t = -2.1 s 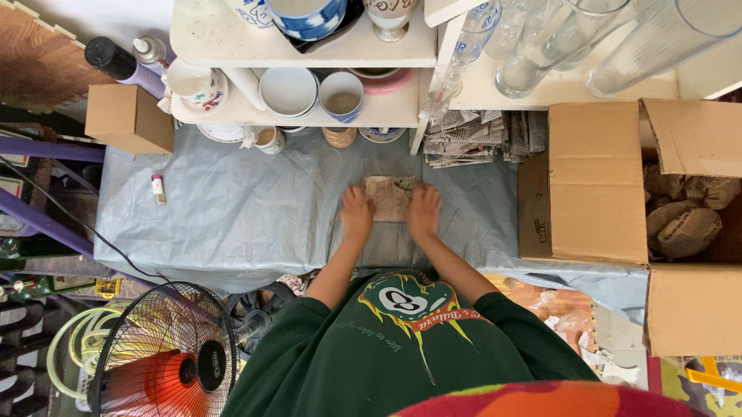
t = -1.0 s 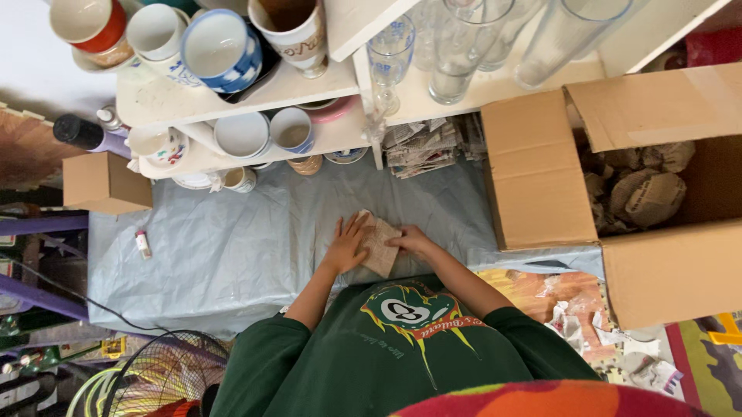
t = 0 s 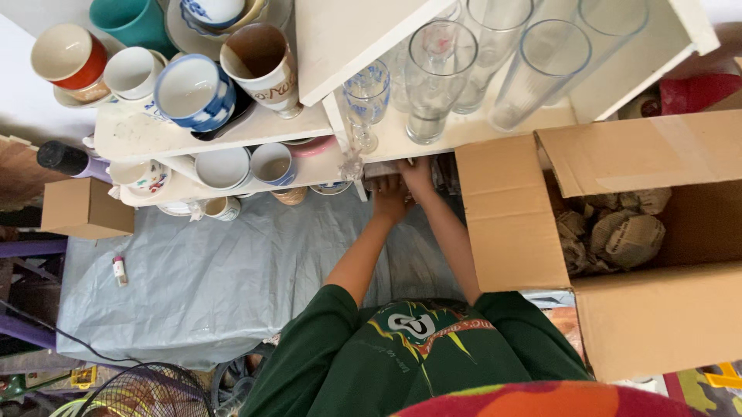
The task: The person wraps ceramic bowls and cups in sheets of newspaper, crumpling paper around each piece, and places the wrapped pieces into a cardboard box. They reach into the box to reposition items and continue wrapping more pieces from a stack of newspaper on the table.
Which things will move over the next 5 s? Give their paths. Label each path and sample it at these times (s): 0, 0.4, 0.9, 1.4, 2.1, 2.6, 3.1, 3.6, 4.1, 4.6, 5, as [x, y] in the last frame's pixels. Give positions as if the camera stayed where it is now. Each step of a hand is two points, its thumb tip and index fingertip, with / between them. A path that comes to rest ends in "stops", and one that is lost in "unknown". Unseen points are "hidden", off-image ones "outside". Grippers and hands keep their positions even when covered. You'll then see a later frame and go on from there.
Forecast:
folded brownish newspaper sheet: [388, 171] [398, 178] [412, 183] [396, 178] stops
red and white printed newspaper sheet: hidden hidden hidden hidden hidden hidden [666, 241] [686, 236] [465, 241] [353, 254] [347, 243]
large open cardboard box with taped flap: [620, 234] [620, 234] [620, 234] [620, 234] [595, 232] [584, 232] [582, 228] [592, 221] stops
left hand: [418, 198]/[408, 169] [404, 200]/[393, 184] [411, 187]/[409, 180] [584, 266]/[577, 261] [557, 263]/[548, 259] [555, 275]/[548, 270] [656, 249]/[654, 242] [676, 300]/[709, 244] [461, 265]/[460, 245] [321, 221]/[317, 220] [326, 248]/[318, 232]
right hand: [392, 150]/[405, 130] [414, 175]/[434, 158] [413, 265]/[405, 249] [707, 308]/[687, 277] [696, 296]/[697, 310] [696, 295]/[693, 305] [707, 278]/[701, 293] [683, 248]/[685, 216] [476, 272]/[484, 230] [379, 248]/[369, 242] [366, 244]/[363, 235]

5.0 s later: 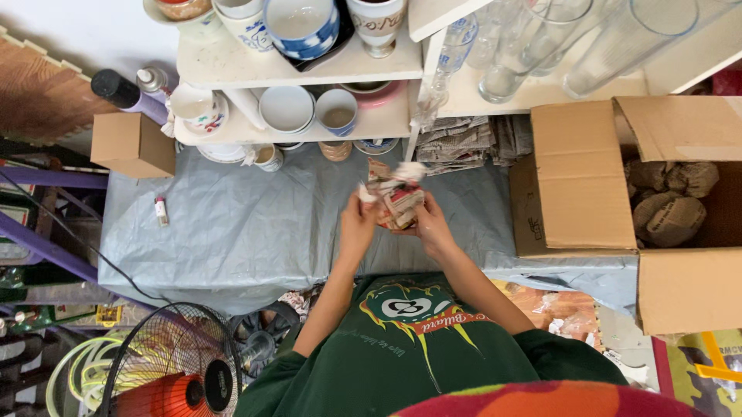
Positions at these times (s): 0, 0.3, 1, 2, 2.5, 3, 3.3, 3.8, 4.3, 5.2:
red and white printed newspaper sheet: [395, 199] [387, 194] [363, 186] [293, 208] [301, 218] [309, 217] [357, 220] [372, 214] [355, 225] [352, 211]
small white ceramic bowl: hidden [388, 195] [359, 202] [303, 157] [283, 104] stops
left hand: [379, 201]/[369, 185] [373, 203]/[372, 197] [333, 204]/[353, 197] [277, 223]/[289, 215] [280, 240]/[293, 234] [300, 228]/[313, 225] [334, 227]/[329, 220] [389, 228]/[378, 221] [348, 238]/[336, 231] [318, 232]/[311, 238]
right hand: [414, 203]/[409, 194] [396, 212]/[418, 194] [417, 201]/[417, 191] [334, 161]/[330, 168] [296, 120]/[300, 129] [322, 218]/[312, 192] [375, 243]/[370, 234] [388, 257]/[378, 245] [388, 249]/[369, 228] [359, 239]/[345, 220]

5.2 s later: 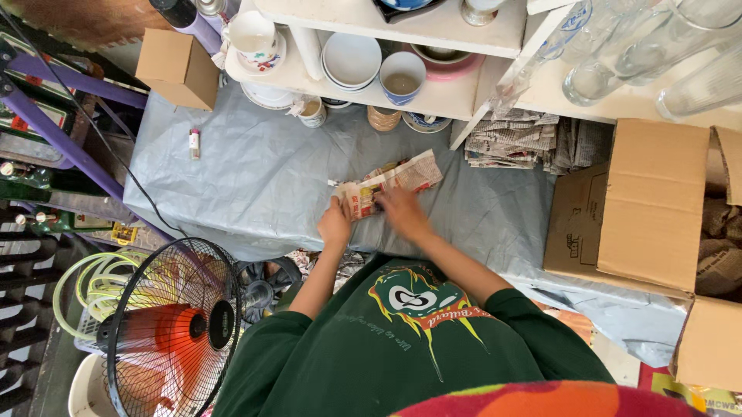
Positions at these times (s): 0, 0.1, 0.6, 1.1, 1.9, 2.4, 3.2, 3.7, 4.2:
red and white printed newspaper sheet: [386, 188] [386, 187] [388, 188] [386, 186] [378, 188] [443, 191] [531, 174] [529, 143] [523, 147]
left hand: [347, 201]/[338, 205] [345, 204]/[337, 208] [368, 210]/[360, 195] [381, 186]/[372, 190] [384, 221]/[379, 192] [422, 178]/[421, 175] [506, 153]/[518, 124] [516, 163]/[513, 129] [505, 156]/[507, 139]
right hand: [386, 217]/[377, 194] [374, 225]/[370, 196] [379, 225]/[370, 216] [395, 178]/[398, 181] [378, 190]/[377, 165] [434, 226]/[438, 201] [532, 190]/[544, 175] [523, 89]/[533, 78] [513, 206]/[519, 200]

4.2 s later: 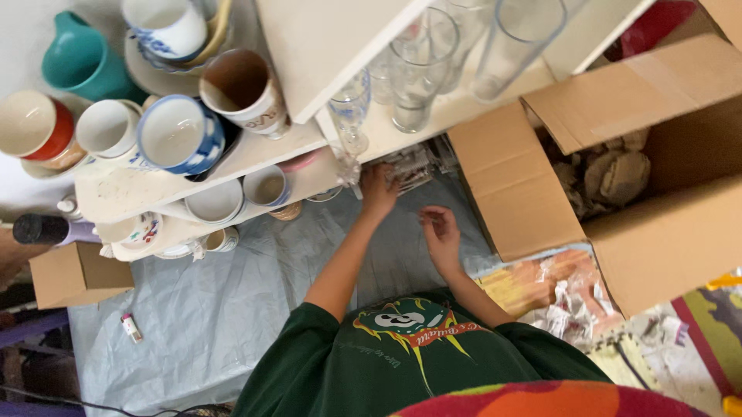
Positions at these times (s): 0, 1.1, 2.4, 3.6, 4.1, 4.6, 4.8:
black and white newspaper sheet: hidden hidden hidden [649, 171] [570, 203] [462, 211] [427, 206]
large open cardboard box with taped flap: [609, 174] [605, 169] [577, 171] [574, 166] [605, 167] stops
left hand: [398, 178]/[390, 165] [578, 201]/[581, 187] [549, 229]/[534, 207] [609, 199]/[645, 150] [538, 215]/[520, 169] [453, 246]/[439, 208] [414, 239]/[397, 208]
right hand: [425, 219]/[427, 211] [681, 199]/[671, 214] [666, 225]/[653, 229] [675, 191]/[671, 204] [574, 220]/[560, 187] [462, 214]/[441, 196] [434, 216]/[420, 197]

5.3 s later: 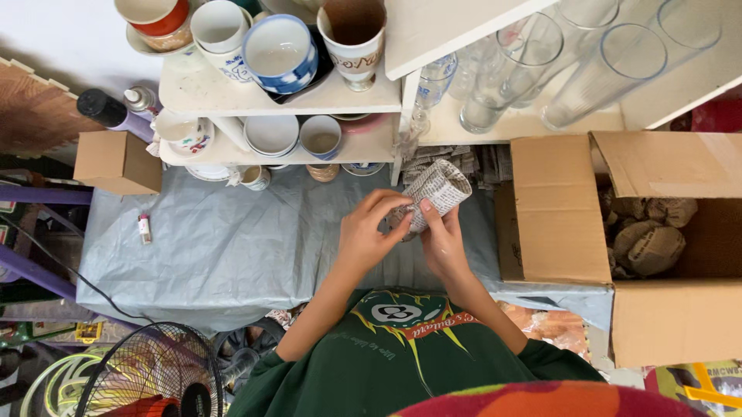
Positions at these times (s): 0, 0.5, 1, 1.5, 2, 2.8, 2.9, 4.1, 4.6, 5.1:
black and white newspaper sheet: [427, 197] [416, 203] [409, 204] [433, 193] [432, 194] [407, 207] [407, 205] [399, 203] [379, 229] [365, 228]
left hand: [411, 216]/[408, 199] [409, 214]/[399, 205] [389, 211]/[372, 215] [378, 214]/[368, 211] [365, 202]/[354, 186] [389, 198]/[390, 175] [385, 198]/[386, 171] [375, 190]/[373, 186] [374, 223]/[364, 223] [329, 218]/[334, 224]
right hand: [429, 205]/[435, 185] [422, 197]/[416, 187] [422, 198]/[402, 199] [459, 198]/[442, 179] [462, 208]/[457, 174] [408, 214]/[422, 190] [402, 218]/[424, 189] [392, 225]/[409, 189] [384, 250]/[383, 208] [373, 247]/[383, 208]

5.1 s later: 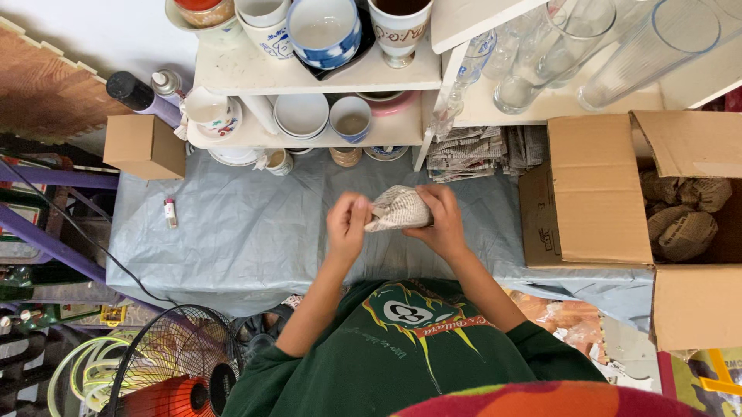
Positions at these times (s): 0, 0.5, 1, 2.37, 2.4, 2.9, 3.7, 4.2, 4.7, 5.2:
black and white newspaper sheet: [399, 210] [401, 217] [405, 220] [396, 204] [397, 203] [394, 203] [339, 225] [341, 213] [353, 209] [356, 206]
small clear drinking glass: hidden hidden hidden hidden hidden hidden [413, 210] [443, 183] [441, 192] [441, 192]
left hand: [365, 198]/[368, 205] [386, 212]/[381, 208] [390, 212]/[382, 200] [363, 220]/[364, 206] [365, 221]/[366, 207] [362, 220]/[362, 207] [299, 239]/[298, 245] [324, 246]/[316, 247] [333, 244]/[325, 239] [363, 250]/[349, 227]
right hand: [404, 230]/[417, 189] [410, 232]/[418, 194] [411, 231]/[408, 204] [401, 209]/[403, 200] [398, 210]/[407, 199] [398, 215]/[406, 216] [423, 217]/[427, 217] [431, 195]/[438, 195] [410, 218]/[412, 204] [377, 247]/[367, 239]

